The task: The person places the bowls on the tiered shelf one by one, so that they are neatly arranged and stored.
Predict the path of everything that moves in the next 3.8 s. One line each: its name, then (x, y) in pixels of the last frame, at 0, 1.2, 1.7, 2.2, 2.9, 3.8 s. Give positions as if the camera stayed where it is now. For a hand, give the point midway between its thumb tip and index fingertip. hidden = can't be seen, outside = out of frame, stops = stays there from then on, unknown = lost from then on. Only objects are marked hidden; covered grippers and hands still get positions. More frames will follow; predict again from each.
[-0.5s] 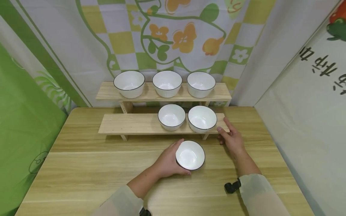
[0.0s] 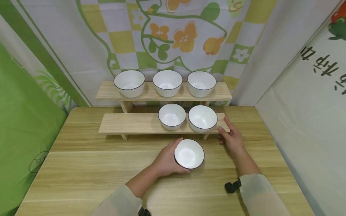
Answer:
white bowl with dark rim: (189, 154) (178, 151) (167, 148) (154, 144) (137, 132) (132, 119)
left hand: (188, 153) (177, 151) (167, 148) (154, 145) (137, 134) (133, 119)

